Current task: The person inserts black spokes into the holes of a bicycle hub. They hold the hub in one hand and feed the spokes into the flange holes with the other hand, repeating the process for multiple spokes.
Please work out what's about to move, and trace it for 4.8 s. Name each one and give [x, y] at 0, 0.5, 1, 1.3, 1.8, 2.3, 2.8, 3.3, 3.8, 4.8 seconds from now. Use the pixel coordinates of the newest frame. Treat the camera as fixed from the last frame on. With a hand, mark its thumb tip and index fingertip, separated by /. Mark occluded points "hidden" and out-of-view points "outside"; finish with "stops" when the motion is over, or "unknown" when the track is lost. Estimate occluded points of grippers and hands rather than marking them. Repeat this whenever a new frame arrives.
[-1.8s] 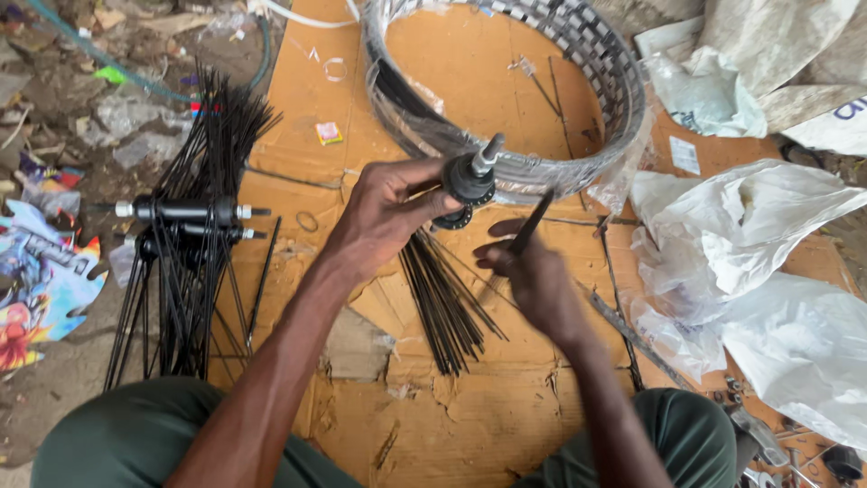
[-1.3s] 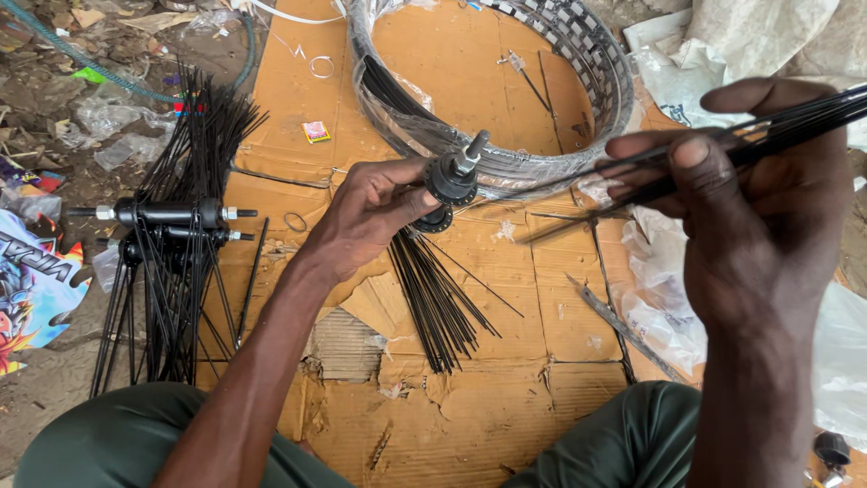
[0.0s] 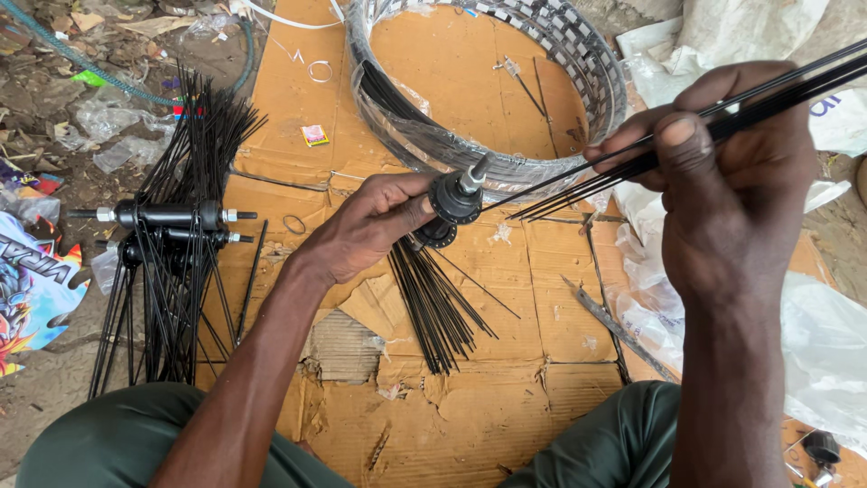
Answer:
black bicycle hub: [454, 201] [455, 200] [457, 198] [443, 168] [446, 173] [452, 175] [462, 179] [447, 154] [444, 146] [444, 146]
bunch of black spokes: [698, 138] [693, 136] [601, 168] [718, 123] [687, 118] [688, 114] [590, 139] [672, 111] [648, 120] [636, 120]
left hand: [441, 208]/[464, 195] [440, 206]/[464, 199] [451, 213]/[462, 200] [439, 197]/[440, 158] [445, 203]/[444, 160] [446, 205]/[446, 164] [453, 208]/[455, 175] [443, 188]/[440, 146] [440, 180]/[435, 139] [441, 177]/[437, 141]
right hand: [669, 116]/[687, 116] [659, 126]/[675, 126] [577, 189]/[565, 169] [686, 98]/[720, 53] [638, 106]/[675, 90] [629, 105]/[664, 92] [561, 156]/[558, 151] [628, 118]/[659, 79] [591, 129]/[626, 109] [590, 119]/[627, 99]

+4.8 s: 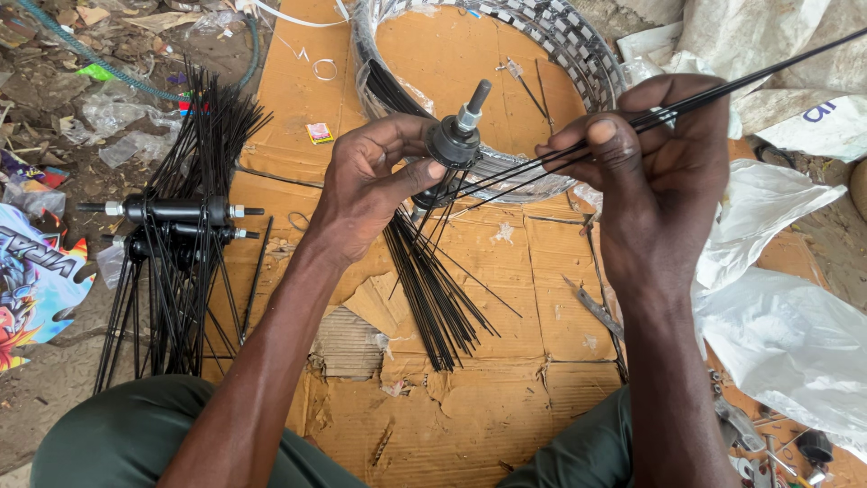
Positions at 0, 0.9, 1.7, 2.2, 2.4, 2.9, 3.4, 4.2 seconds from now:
black bicycle hub: [451, 145] [457, 153] [465, 163] [451, 140] [449, 139] [451, 142] stops
bunch of black spokes: [643, 122] [550, 164] [544, 168] hidden hidden hidden hidden hidden
small bunch of black spokes: hidden hidden hidden hidden [438, 281] [504, 266] [641, 180] [602, 157]
left hand: [448, 176]/[444, 140] [449, 182]/[452, 146] [452, 182]/[461, 151] [431, 153]/[450, 128] [431, 153]/[447, 123] [429, 151]/[453, 129] [432, 151]/[453, 132] [433, 153]/[455, 138]
right hand: [599, 121]/[635, 101] [541, 166]/[545, 156] [564, 134]/[582, 117] [438, 265]/[455, 252] [443, 269]/[441, 261] [502, 252]/[505, 241] [563, 205]/[581, 170] [551, 164]/[570, 142]

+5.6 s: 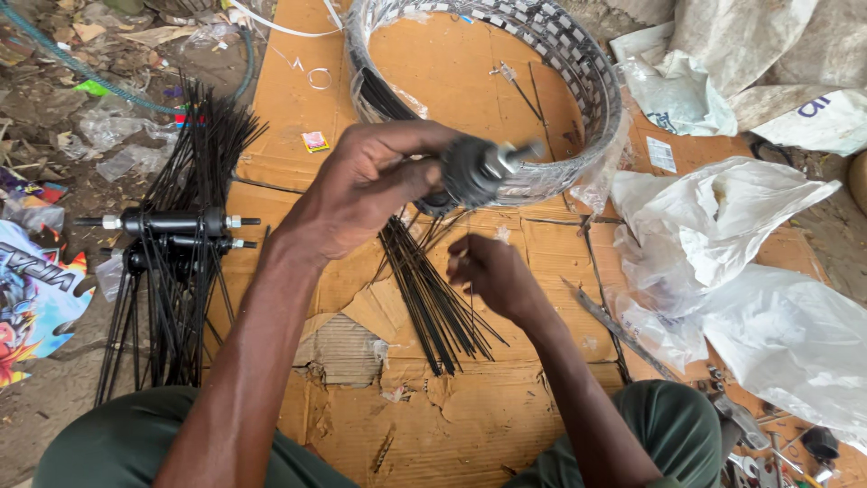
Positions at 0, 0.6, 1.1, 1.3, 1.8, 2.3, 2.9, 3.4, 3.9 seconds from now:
black bicycle hub: [467, 171] [456, 152] [417, 152] [410, 162] [411, 153] [420, 155] [438, 149] [447, 153] [452, 161]
bunch of black spokes: hidden hidden hidden hidden [437, 294] [521, 256] [618, 178] [658, 145] [568, 153]
left hand: [445, 178]/[467, 152] [433, 164]/[458, 141] [431, 187]/[434, 158] [410, 207]/[427, 154] [402, 196]/[423, 145] [409, 185]/[424, 128] [424, 172]/[445, 157] [433, 174]/[449, 162] [445, 181]/[461, 169]
right hand: [461, 259]/[454, 250] [483, 242]/[396, 282] [483, 265]/[490, 233] [464, 255]/[457, 257] [427, 263]/[424, 260] [508, 249]/[508, 232] [561, 201]/[564, 173] [597, 149]/[633, 123] [556, 175]/[556, 166]

